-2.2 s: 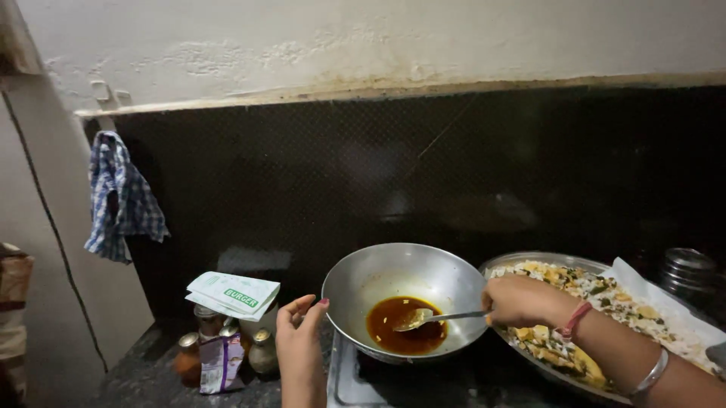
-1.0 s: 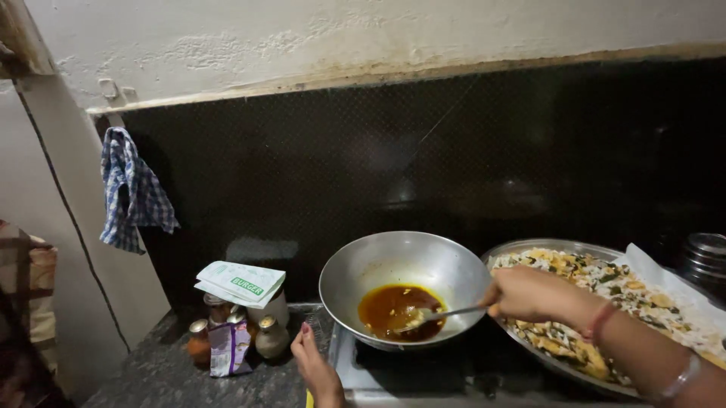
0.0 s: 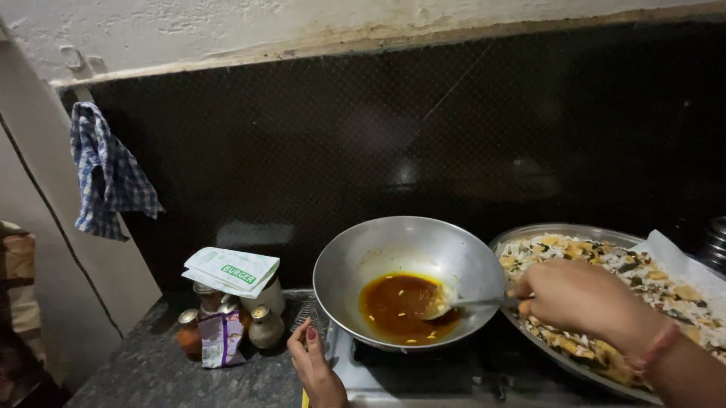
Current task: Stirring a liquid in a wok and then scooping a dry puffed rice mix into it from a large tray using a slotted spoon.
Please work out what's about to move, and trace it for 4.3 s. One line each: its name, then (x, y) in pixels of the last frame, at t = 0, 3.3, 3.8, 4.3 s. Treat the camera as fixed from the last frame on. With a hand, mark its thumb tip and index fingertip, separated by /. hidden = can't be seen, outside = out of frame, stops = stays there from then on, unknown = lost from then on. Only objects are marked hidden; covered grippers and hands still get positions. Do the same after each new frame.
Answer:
metal slotted spoon: (463, 304) (682, 317) (602, 259) (452, 251)
right hand: (518, 316)/(516, 309) outside (722, 297)/(705, 290) (524, 269)/(513, 263)

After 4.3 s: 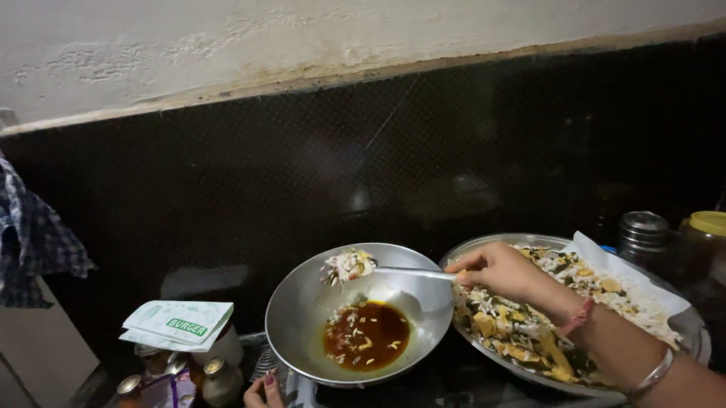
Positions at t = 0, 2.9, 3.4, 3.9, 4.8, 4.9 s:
metal slotted spoon: (395, 271) (601, 300) (552, 277) (502, 254) (538, 265) (578, 277)
right hand: (458, 279)/(450, 275) (704, 327)/(687, 318) unknown

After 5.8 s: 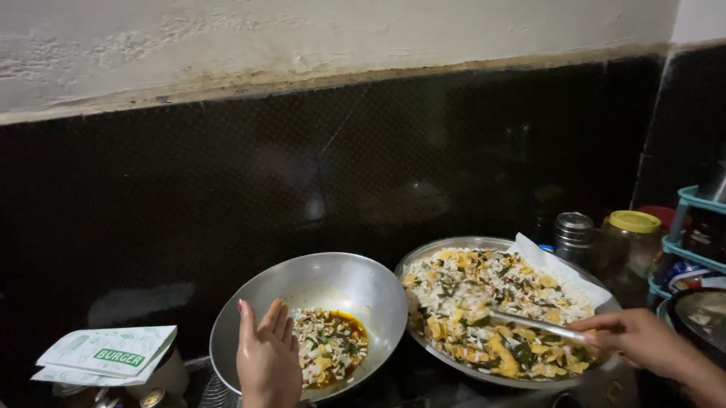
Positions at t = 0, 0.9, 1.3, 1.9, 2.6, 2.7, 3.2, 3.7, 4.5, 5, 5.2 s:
metal slotted spoon: (516, 320) (411, 277) (378, 283) (382, 277) (535, 276) (550, 292) (511, 325) (511, 302) (392, 280) (384, 274) (387, 271)
left hand: (239, 306)/(279, 308) (217, 313)/(256, 312) (211, 321)/(250, 317) (212, 323)/(251, 321) (224, 324)/(265, 318) (229, 321)/(268, 321) (232, 319)/(271, 320) (227, 320)/(265, 320) (220, 322)/(262, 316) (211, 327)/(254, 322) (215, 326)/(254, 323)
right hand: (591, 337)/(580, 330) (479, 285)/(471, 281) (434, 295)/(429, 292) (453, 312)/(445, 298) (588, 302)/(590, 296) (606, 317)/(612, 312) (566, 337)/(553, 330) (583, 327)/(574, 323) (456, 287)/(449, 283) (448, 298)/(443, 293) (449, 300)/(443, 290)

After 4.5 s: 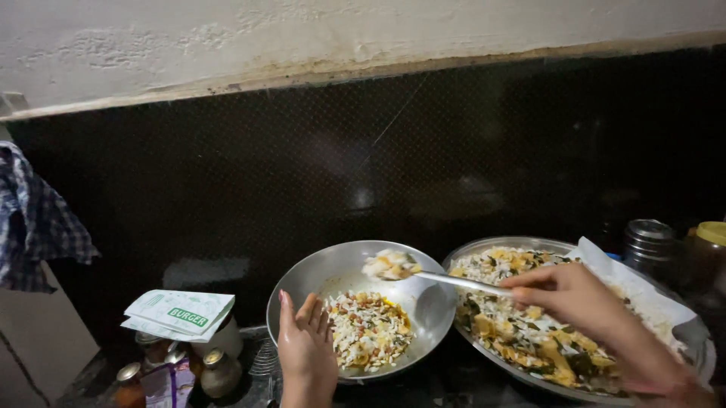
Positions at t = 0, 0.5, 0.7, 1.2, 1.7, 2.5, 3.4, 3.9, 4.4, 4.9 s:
metal slotted spoon: (442, 279) (436, 271) (439, 269) (540, 283) (642, 345) (572, 334) (432, 273) (438, 258) (614, 286) (640, 277)
left hand: (280, 297)/(315, 297) (272, 300)/(307, 302) (276, 300)/(308, 303) (285, 296)/(319, 297) (306, 291)/(333, 299) (301, 292)/(325, 302) (288, 294)/(311, 299) (289, 289)/(311, 298) (304, 289)/(326, 299) (307, 286)/(326, 302)
right hand: (512, 294)/(505, 289) (502, 304)/(497, 299) (503, 306)/(498, 296) (619, 326)/(617, 321) outside (658, 372)/(646, 364) (497, 301)/(489, 294) (497, 298)/(491, 283) (666, 327)/(667, 322) (711, 332)/(704, 324)

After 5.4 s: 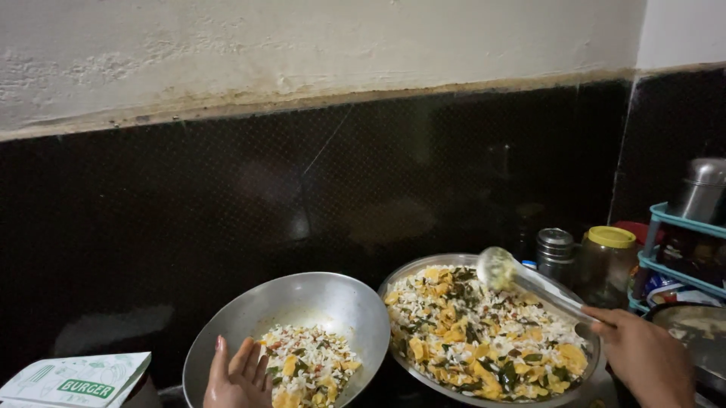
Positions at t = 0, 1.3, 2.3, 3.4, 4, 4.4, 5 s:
metal slotted spoon: (538, 286) (505, 300) (364, 307) (503, 344) (492, 343) (507, 315) (380, 306)
left hand: (219, 336)/(248, 346) (226, 341)/(240, 348) (215, 338)/(233, 340) (236, 335)/(253, 343) (232, 338)/(250, 344) (224, 339)/(240, 348) (217, 343)/(234, 343)
right hand: (590, 328)/(594, 324) (583, 326)/(571, 317) (443, 330)/(424, 319) (562, 356)/(551, 348) (549, 354)/(537, 352) (575, 348)/(569, 341) (446, 329)/(443, 325)

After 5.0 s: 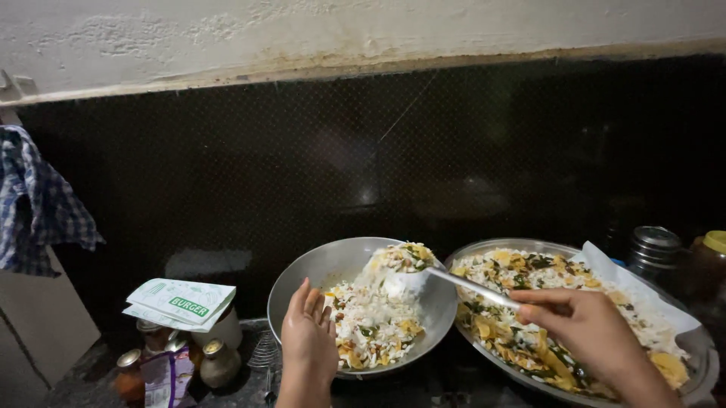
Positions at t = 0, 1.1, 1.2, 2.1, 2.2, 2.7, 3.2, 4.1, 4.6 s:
metal slotted spoon: (454, 279) (628, 317) (628, 327) (579, 360) (581, 358) (585, 329) (498, 274) (541, 279) (616, 351)
left hand: (301, 285)/(312, 290) (309, 284)/(318, 297) (311, 284)/(321, 298) (312, 287)/(320, 300) (312, 286)/(321, 298) (311, 285)/(320, 296) (309, 285)/(319, 295) (307, 287)/(319, 296) (311, 290)/(323, 301)
right hand: (525, 313)/(521, 308) (706, 353)/(699, 340) (711, 353)/(697, 341) (635, 397)/(638, 390) (632, 391)/(634, 385) (663, 378)/(665, 369) (579, 309)/(578, 303) (604, 325)/(596, 305) (725, 386)/(710, 368)

